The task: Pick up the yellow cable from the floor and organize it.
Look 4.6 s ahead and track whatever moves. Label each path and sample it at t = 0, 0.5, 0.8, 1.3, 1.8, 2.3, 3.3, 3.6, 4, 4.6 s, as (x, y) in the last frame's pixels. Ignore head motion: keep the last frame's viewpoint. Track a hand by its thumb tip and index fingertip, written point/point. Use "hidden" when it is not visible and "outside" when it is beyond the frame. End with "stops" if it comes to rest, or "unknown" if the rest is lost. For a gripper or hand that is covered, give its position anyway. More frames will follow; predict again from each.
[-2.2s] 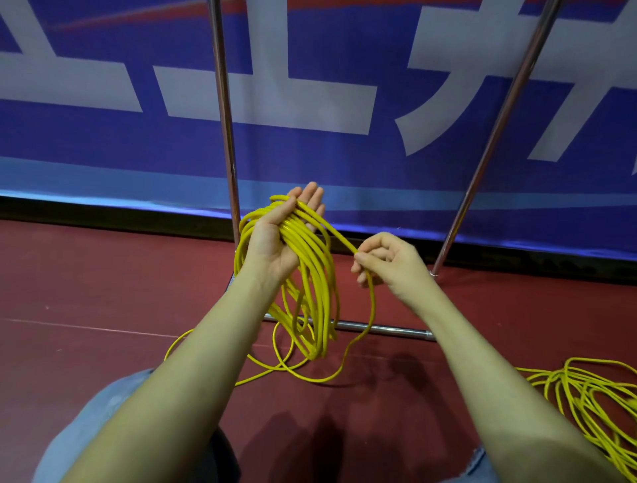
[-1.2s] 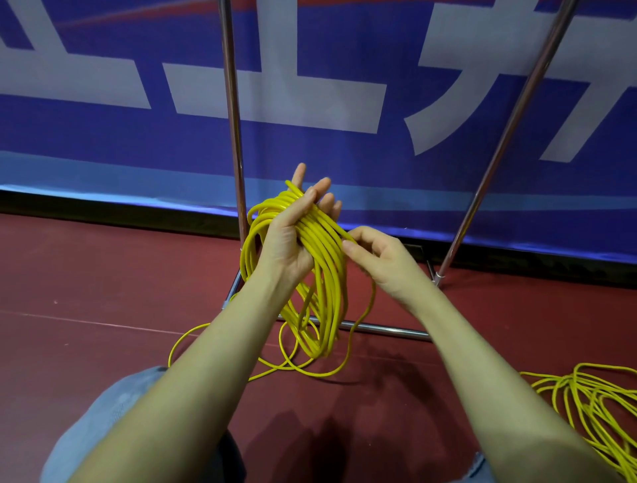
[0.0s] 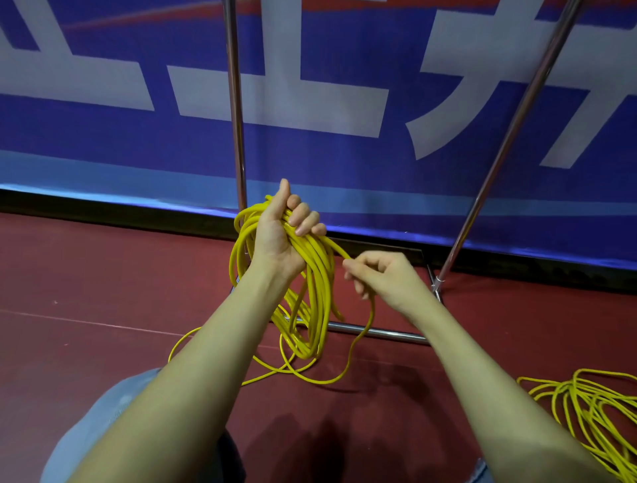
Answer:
yellow extension cable: (309, 274) (293, 271) (302, 246) (324, 279) (311, 284) (346, 295) (320, 284) (343, 303) (333, 279) (302, 271)
left hand: (288, 180)/(293, 207) (321, 203)/(312, 229) (365, 252)/(365, 272) (346, 213)/(354, 217) (352, 247)/(363, 246) (393, 290)/(407, 275) (357, 266)/(371, 261) (384, 296)/(399, 291) (354, 225)/(359, 213) (318, 203)/(334, 193)
right hand: (343, 262)/(348, 279) (392, 224)/(390, 221) (412, 189)/(387, 208) (377, 240)/(367, 250) (395, 214)/(388, 210) (422, 213)/(421, 212) (400, 216)/(388, 216) (418, 207)/(413, 207) (378, 245)/(377, 249) (367, 228)/(354, 236)

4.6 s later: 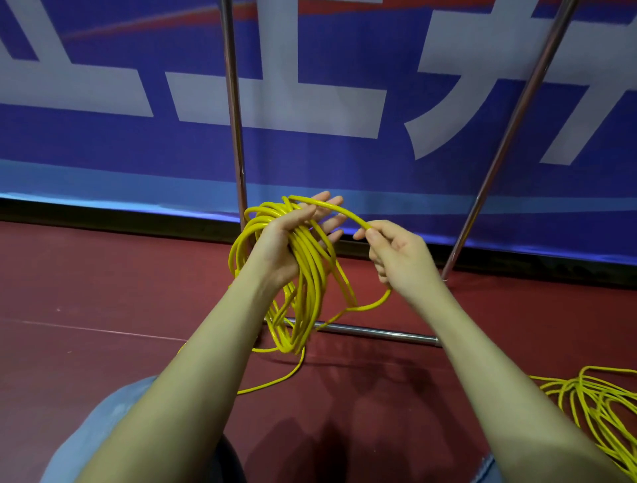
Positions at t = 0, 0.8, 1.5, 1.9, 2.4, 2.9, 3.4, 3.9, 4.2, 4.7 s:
yellow extension cable: (304, 274) (316, 276) (311, 273) (314, 266) (303, 278) (335, 275) (329, 294) (323, 295) (343, 297) (319, 287)
left hand: (318, 206)/(334, 195) (317, 202)/(319, 202) (302, 190)/(306, 202) (305, 190)/(314, 188) (327, 215)/(321, 236) (388, 297)/(394, 296) (348, 229)/(354, 227) (364, 270)/(374, 263) (388, 287)/(398, 278) (328, 218)/(329, 208)
right hand: (368, 229)/(355, 238) (347, 255)/(356, 258) (349, 262)/(356, 286) (354, 252)/(369, 278) (372, 261)/(377, 265) (430, 210)/(406, 228) (367, 261)/(361, 255) (405, 216)/(399, 210) (411, 217)/(406, 213) (347, 282)/(342, 277)

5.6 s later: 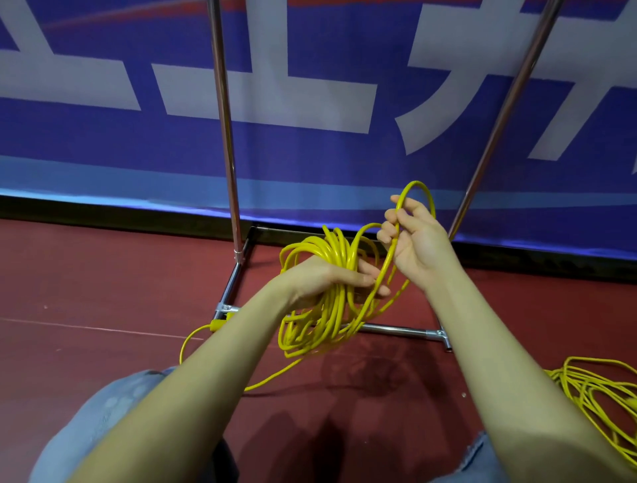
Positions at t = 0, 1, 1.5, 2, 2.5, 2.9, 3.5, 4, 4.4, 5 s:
yellow extension cable: (331, 294) (291, 269) (304, 276) (299, 270) (295, 269) (294, 262) (314, 249) (317, 275) (312, 276) (310, 281)
left hand: (372, 283)/(385, 281) (300, 219)/(324, 207) (316, 214)/(327, 213) (292, 195)/(304, 191) (283, 189)/(289, 196) (283, 181)/(287, 200) (359, 263)/(361, 268) (358, 253)/(361, 252) (334, 218)/(344, 215) (355, 265)/(362, 258)
right hand: (393, 212)/(391, 199) (387, 217)/(372, 219) (340, 235)/(337, 255) (340, 241)/(340, 249) (346, 265)/(353, 281) (350, 249)/(353, 269) (393, 210)/(383, 222) (392, 222)/(374, 231) (335, 269)/(331, 262) (396, 201)/(390, 204)

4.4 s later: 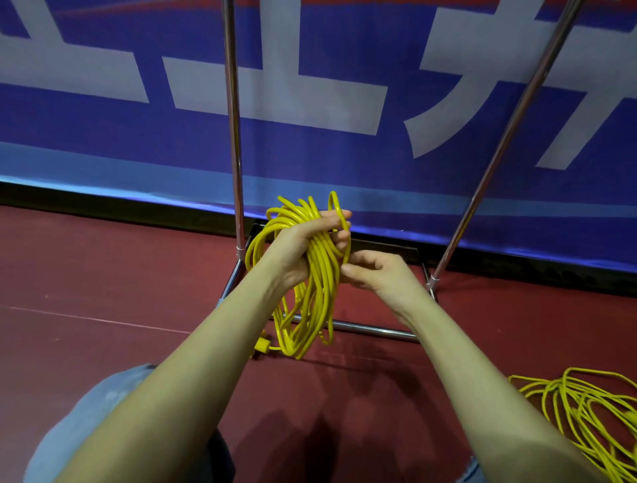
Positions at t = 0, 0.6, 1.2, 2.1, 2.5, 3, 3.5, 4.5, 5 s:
yellow extension cable: (317, 277) (315, 282) (322, 283) (348, 298) (322, 281) (313, 279) (314, 275) (333, 285) (346, 294)
left hand: (341, 219)/(351, 216) (360, 267)/(368, 261) (344, 221)/(342, 222) (383, 278)/(389, 274) (336, 218)/(341, 214) (326, 211)/(328, 210) (313, 196)/(315, 199) (294, 191)/(348, 223) (332, 255)/(316, 195)
right hand: (340, 270)/(336, 263) (404, 204)/(398, 207) (351, 271)/(343, 278) (427, 211)/(413, 213) (346, 273)/(344, 266) (338, 252)/(338, 255) (309, 278)/(322, 244) (331, 249)/(334, 240) (351, 262)/(344, 250)

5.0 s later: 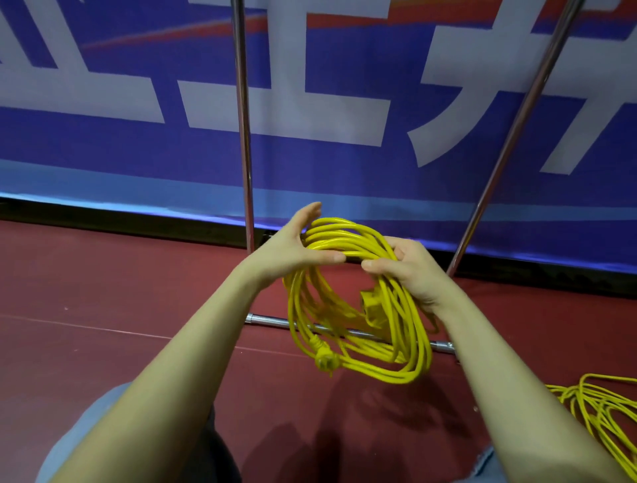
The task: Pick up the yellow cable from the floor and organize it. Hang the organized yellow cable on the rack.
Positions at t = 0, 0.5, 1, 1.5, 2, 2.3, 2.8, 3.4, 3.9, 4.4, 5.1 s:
yellow extension cable: (356, 299) (354, 294) (343, 291) (346, 276) (342, 220) (346, 50) outside outside outside outside outside
left hand: (343, 262)/(326, 205) (325, 267)/(320, 265) (313, 264)/(310, 260) (314, 244)/(305, 237) (304, 147)/(294, 154) outside outside outside outside outside outside
right hand: (361, 268)/(353, 257) (369, 262)/(373, 252) (365, 251)/(370, 243) (377, 239)/(387, 219) (394, 154)/(401, 110) outside outside outside outside outside outside

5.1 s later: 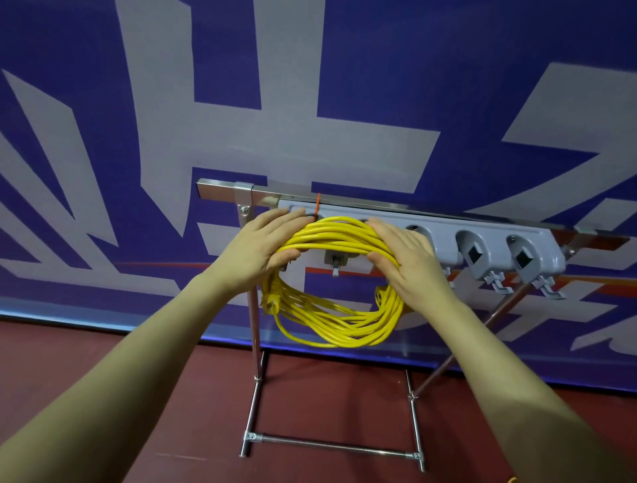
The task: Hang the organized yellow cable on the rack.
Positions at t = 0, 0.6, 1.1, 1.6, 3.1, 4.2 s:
yellow extension cable: (335, 282) (327, 287) (329, 293) (334, 294) (341, 291) (343, 285)
left hand: (303, 245)/(308, 215) (282, 254)/(289, 223) (281, 258)/(287, 227) (282, 258)/(286, 226) (298, 252)/(297, 221) (301, 250)/(299, 221)
right hand: (367, 248)/(365, 219) (319, 244)/(330, 215) (324, 250)/(336, 231) (373, 276)/(393, 250) (399, 272)/(397, 245) (402, 272)/(407, 245)

